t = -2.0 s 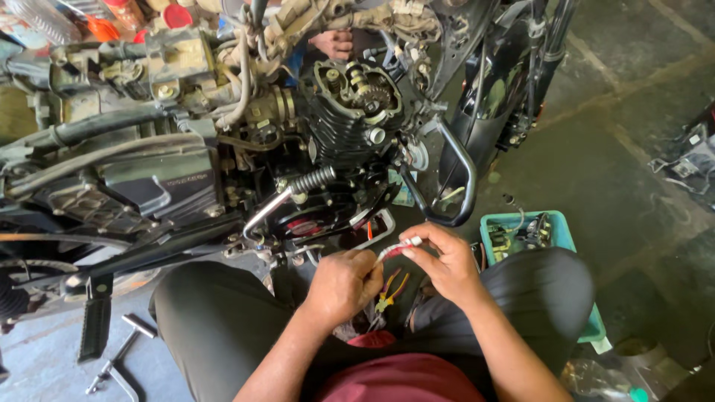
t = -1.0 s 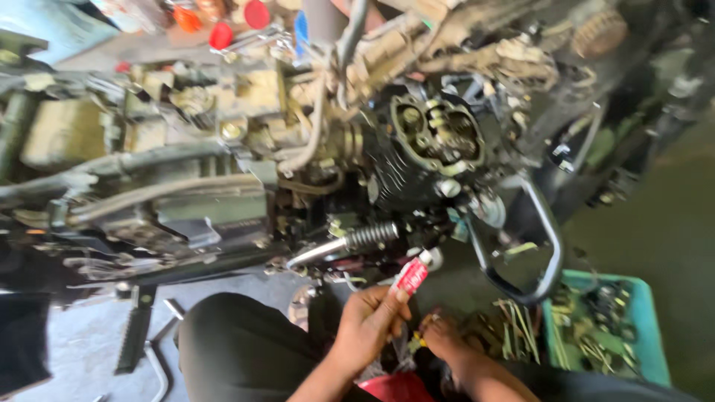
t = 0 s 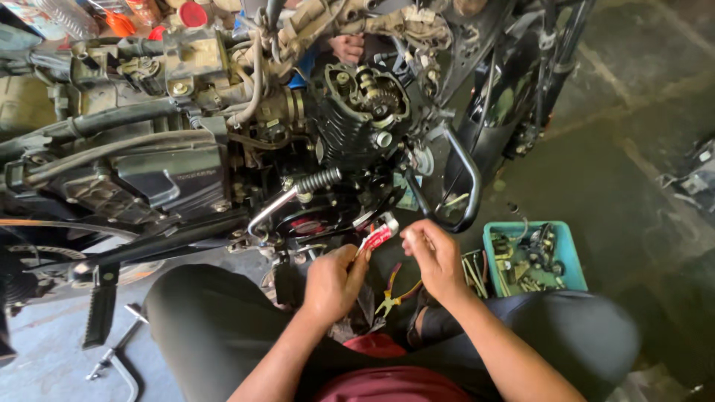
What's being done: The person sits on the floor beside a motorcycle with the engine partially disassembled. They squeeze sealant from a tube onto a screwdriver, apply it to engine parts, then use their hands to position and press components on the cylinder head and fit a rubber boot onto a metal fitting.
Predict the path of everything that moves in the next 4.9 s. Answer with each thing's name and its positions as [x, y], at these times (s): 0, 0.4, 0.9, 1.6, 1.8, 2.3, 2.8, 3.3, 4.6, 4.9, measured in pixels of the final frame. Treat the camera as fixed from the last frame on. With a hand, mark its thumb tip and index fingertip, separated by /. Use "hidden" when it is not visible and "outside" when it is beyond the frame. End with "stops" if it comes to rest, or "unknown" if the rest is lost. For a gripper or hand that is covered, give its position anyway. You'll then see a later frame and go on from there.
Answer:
red and white sealant tube: [379, 236] [393, 246] [393, 253] [392, 247] [392, 244] [379, 231] [396, 241] [384, 250] [380, 251] [379, 256]
left hand: [367, 254]/[353, 264] [384, 267]/[383, 282] [384, 271]/[372, 273] [376, 261]/[382, 268] [374, 255]/[380, 267] [364, 253]/[364, 274] [378, 264]/[392, 282] [389, 277]/[394, 283] [386, 274]/[391, 270] [385, 273]/[390, 275]
right hand: [407, 234]/[399, 235] [389, 257]/[386, 258] [400, 255]/[399, 238] [411, 250]/[410, 234] [384, 268]/[383, 261] [396, 268]/[383, 255] [392, 266]/[387, 260] [394, 272]/[392, 272] stops

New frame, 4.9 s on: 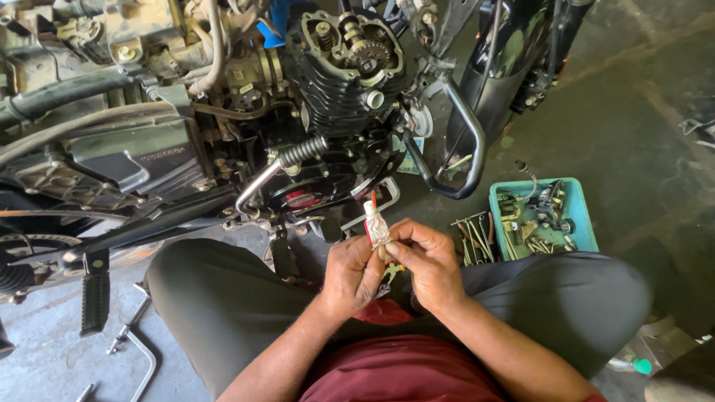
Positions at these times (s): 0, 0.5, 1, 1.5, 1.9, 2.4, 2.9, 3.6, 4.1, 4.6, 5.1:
red and white sealant tube: [375, 228] [381, 221] [374, 227] [373, 220] [372, 216] [375, 226] [376, 218] [374, 228] [372, 229] [375, 208] [369, 200]
left hand: [383, 246]/[389, 248] [386, 243]/[394, 238] [381, 246]/[391, 240] [384, 241]/[387, 233] [386, 238]/[390, 238] [389, 256]/[392, 251] [383, 243]/[394, 234] [380, 251]/[385, 254] [384, 253]/[387, 254] [383, 229]/[386, 227] [376, 223]/[366, 234]
right hand: [390, 245]/[387, 244] [397, 242]/[391, 235] [390, 243]/[384, 238] [392, 245]/[388, 237] [391, 237]/[386, 232] [392, 243]/[386, 241] [398, 238]/[390, 233] [392, 250]/[386, 241] [391, 248]/[387, 242] [394, 230]/[389, 221] [399, 252]/[381, 218]

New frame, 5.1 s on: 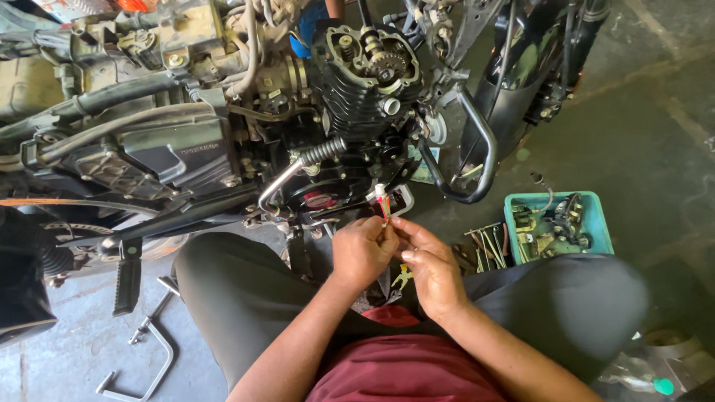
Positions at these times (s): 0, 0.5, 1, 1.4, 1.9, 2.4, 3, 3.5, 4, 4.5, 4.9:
red and white sealant tube: [383, 203] [383, 203] [388, 203] [406, 217] [404, 232] [402, 226] [400, 226] [399, 226] [392, 221] [391, 214] [388, 216]
left hand: [389, 226]/[379, 236] [380, 232]/[375, 229] [380, 234]/[377, 230] [397, 242]/[392, 244] [405, 228]/[403, 223] [405, 230]/[402, 229] [401, 234]/[398, 231] [397, 231]/[397, 229] [390, 229]/[387, 233] [391, 221]/[388, 225] [388, 222]/[382, 225]
right hand: [411, 254]/[394, 221] [419, 252]/[386, 220] [432, 241]/[395, 220] [411, 218]/[431, 183] [414, 225]/[437, 184] [409, 226]/[425, 191] [407, 226]/[418, 185] [405, 228]/[414, 193] [400, 222]/[400, 200] [399, 217]/[407, 179] [400, 227]/[407, 180]

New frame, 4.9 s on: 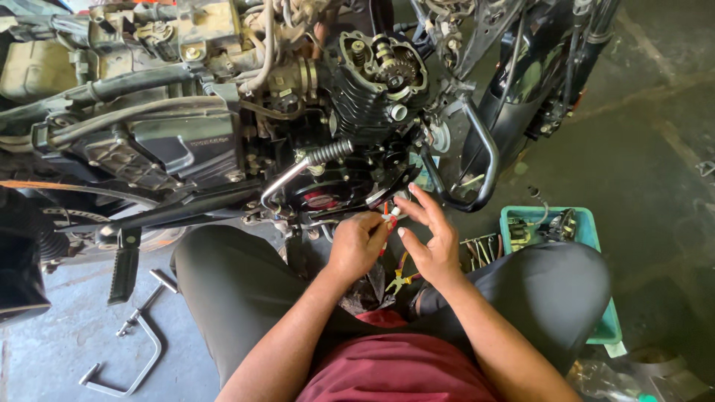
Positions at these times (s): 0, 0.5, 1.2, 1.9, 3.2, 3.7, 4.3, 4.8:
left hand: [390, 226]/[384, 228] [386, 228]/[383, 225] [380, 228]/[379, 223] [378, 227]/[376, 228] [394, 277]/[385, 269] [392, 280]/[389, 276] stops
right hand: [402, 232]/[412, 186] [409, 241]/[396, 211] [404, 249]/[387, 218] [441, 229]/[421, 208] [362, 146]/[401, 98] [362, 143]/[391, 103] [372, 134]/[389, 106] [383, 132]/[387, 101]

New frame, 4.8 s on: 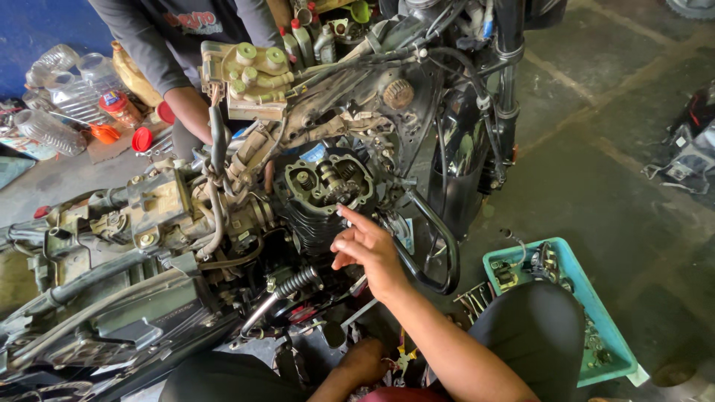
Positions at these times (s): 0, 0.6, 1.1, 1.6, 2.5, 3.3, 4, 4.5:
left hand: [394, 367]/[389, 363] [400, 363]/[393, 358] [409, 365]/[395, 355] [410, 364]/[392, 349] [409, 364]/[394, 354] [411, 365]/[397, 356] [405, 365]/[397, 362] [404, 366]/[396, 362]
right hand: [342, 243]/[340, 209] [362, 246]/[361, 196] [372, 240]/[361, 197] [374, 231]/[360, 203] [372, 228]/[359, 199] [369, 225]/[356, 200] [371, 235]/[364, 208] [351, 235]/[347, 211]

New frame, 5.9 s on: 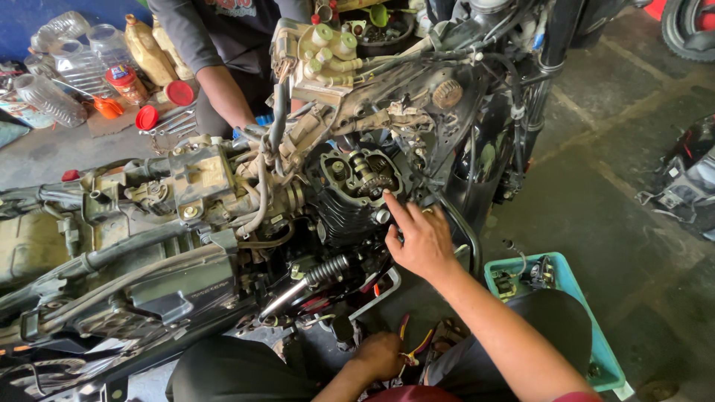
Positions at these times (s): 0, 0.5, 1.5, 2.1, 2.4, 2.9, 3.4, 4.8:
right hand: [394, 227]/[387, 190] [403, 228]/[388, 197] [393, 230]/[384, 199] [393, 233]/[387, 201] [371, 242]/[370, 202] [393, 237]/[396, 193] [415, 226]/[408, 192] [396, 149]/[385, 156]

